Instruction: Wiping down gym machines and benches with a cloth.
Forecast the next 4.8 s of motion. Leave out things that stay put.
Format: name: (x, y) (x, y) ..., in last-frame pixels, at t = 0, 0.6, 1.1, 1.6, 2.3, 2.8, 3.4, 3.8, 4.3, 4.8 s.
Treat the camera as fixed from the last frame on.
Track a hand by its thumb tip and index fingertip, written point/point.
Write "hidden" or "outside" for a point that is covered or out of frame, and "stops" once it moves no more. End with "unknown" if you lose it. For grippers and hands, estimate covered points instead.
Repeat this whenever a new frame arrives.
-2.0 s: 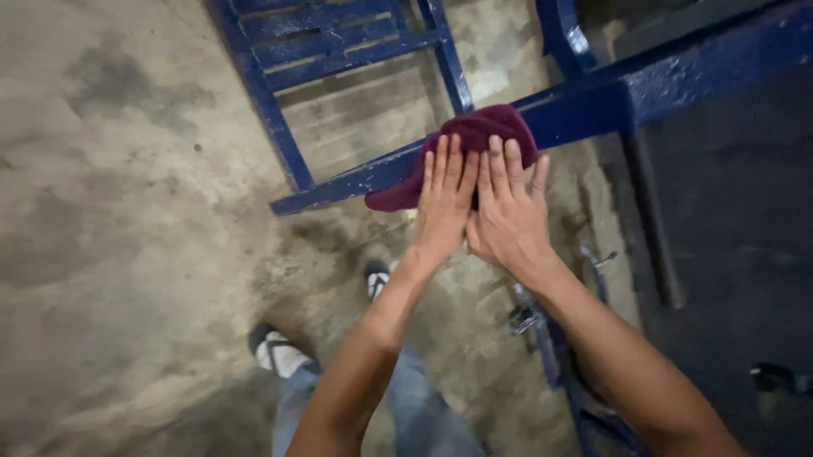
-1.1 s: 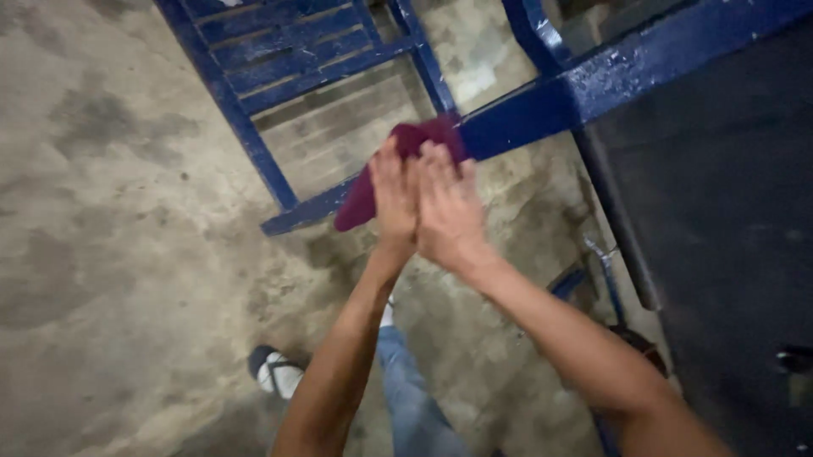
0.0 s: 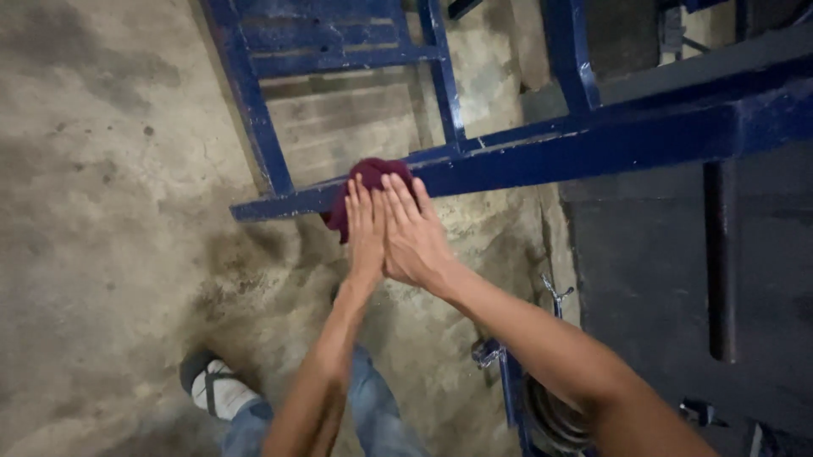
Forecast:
maroon cloth: (371, 193) (337, 195) (423, 192) (655, 172) (791, 135) (774, 148) (228, 451) hidden hidden hidden
left hand: (385, 216)/(375, 183) (356, 221)/(337, 190) (448, 222)/(426, 175) (628, 214)/(654, 149) (757, 166)/outside (729, 174)/outside outside unknown
right hand: (388, 247)/(385, 189) (352, 246)/(345, 193) (438, 245)/(441, 184) (652, 238)/(683, 155) outside (780, 198)/outside outside/(279, 293) unknown

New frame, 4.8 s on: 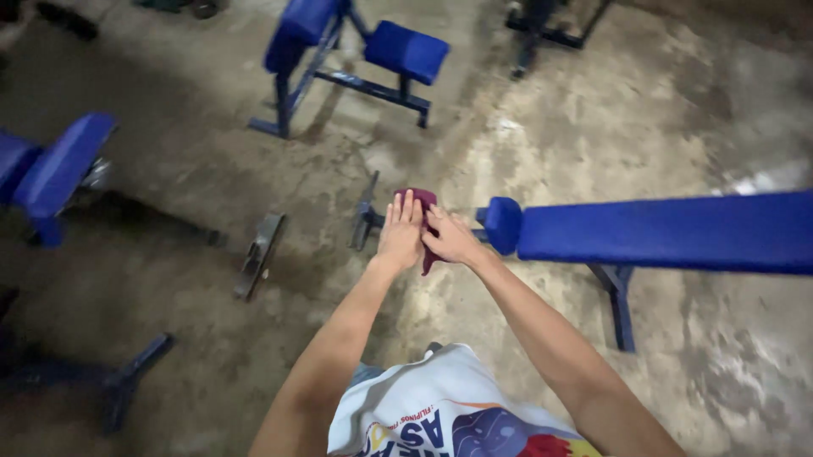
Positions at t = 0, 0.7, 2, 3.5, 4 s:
maroon cloth: (418, 223) (267, 212) (111, 181) (117, 181) (106, 176)
left hand: (414, 236)/(415, 199) (249, 224)/(235, 185) (96, 175)/(58, 145) (78, 170)/(43, 161) (51, 169)/(6, 165)
right hand: (423, 234)/(424, 212) (252, 223)/(253, 197) (99, 171)/(81, 146) (84, 162)/(71, 138) (50, 142)/(48, 115)

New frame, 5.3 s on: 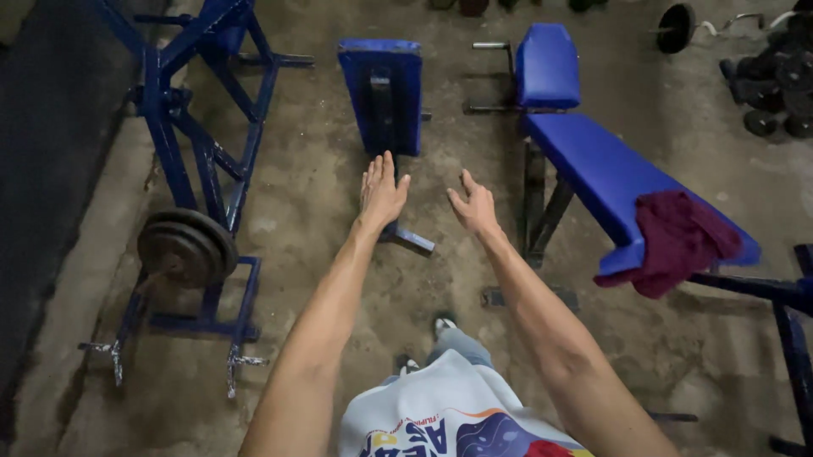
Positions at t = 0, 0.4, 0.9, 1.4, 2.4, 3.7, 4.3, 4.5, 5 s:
blue upright bench with short backrest and seat: (384, 108) (384, 108) (384, 108) (393, 107) (388, 126) (380, 198) (384, 226) (384, 234) (383, 248)
left hand: (407, 177)/(385, 150) (393, 121)/(375, 100) (363, 54)/(335, 34) (363, 42)/(349, 33) (346, 63)/(347, 75) (334, 157)/(334, 164) (337, 190)/(336, 195) (336, 201)/(335, 205) (333, 223)/(331, 227)
right hand: (450, 192)/(465, 169) (421, 132)/(437, 116) (401, 68)/(412, 68) (403, 38)/(410, 46) (396, 63)/(398, 76) (390, 161)/(393, 172) (394, 198)/(395, 205) (395, 211)/(396, 219) (394, 236)/(397, 246)

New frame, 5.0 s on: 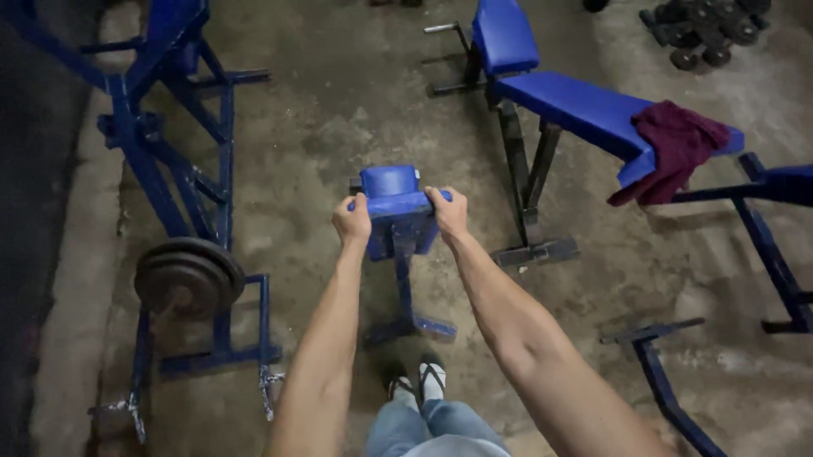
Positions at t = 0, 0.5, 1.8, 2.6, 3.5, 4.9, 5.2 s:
blue upright bench with short backrest and seat: (399, 222) (402, 242) (416, 291) (413, 300) (413, 300) hidden hidden
left hand: (362, 193)/(359, 199) (364, 218)/(363, 221) (380, 291)/(376, 292) (465, 300)/(450, 276) outside/(783, 385) outside outside
right hand: (429, 189)/(431, 199) (434, 215)/(435, 221) (455, 290)/(454, 296) (514, 298)/(507, 298) outside outside outside

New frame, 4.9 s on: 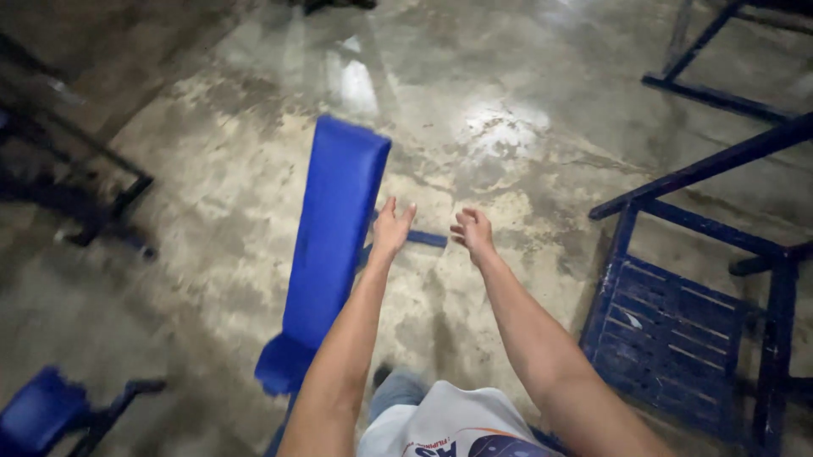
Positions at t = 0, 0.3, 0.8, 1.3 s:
left hand: (414, 206)/(392, 196) (447, 139)/(428, 132) (452, 54)/(434, 54) (395, 25)/(375, 36)
right hand: (459, 215)/(462, 208) (482, 164)/(482, 162) (487, 81)/(488, 82) (432, 22)/(432, 23)

